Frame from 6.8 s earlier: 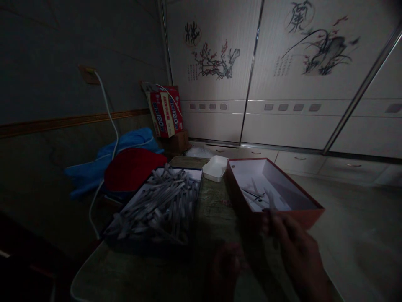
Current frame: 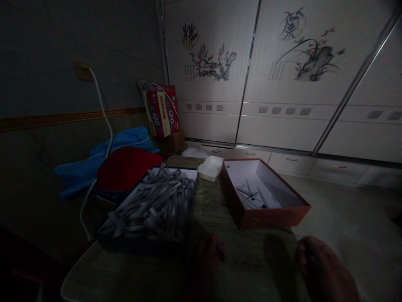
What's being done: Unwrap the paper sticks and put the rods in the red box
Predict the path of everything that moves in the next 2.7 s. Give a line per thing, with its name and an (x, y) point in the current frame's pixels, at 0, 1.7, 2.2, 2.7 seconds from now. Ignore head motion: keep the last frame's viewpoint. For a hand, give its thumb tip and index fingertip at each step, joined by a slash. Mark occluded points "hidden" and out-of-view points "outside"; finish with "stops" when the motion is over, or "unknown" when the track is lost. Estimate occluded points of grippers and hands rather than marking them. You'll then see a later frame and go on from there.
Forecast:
white paper wrapper: hidden (256, 262) (230, 261) hidden
left hand: (216, 236)/(219, 244) (255, 268)/(261, 285) (236, 258)/(238, 278) (224, 247)/(224, 235)

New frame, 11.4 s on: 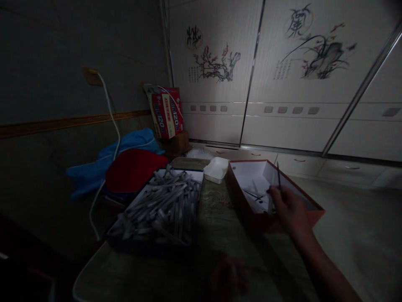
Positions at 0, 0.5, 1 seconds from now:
thin black rod: (279, 179) (262, 196) (260, 198)
right hand: (268, 190)/(266, 197) (263, 191)/(260, 191) (261, 228)/(254, 225)

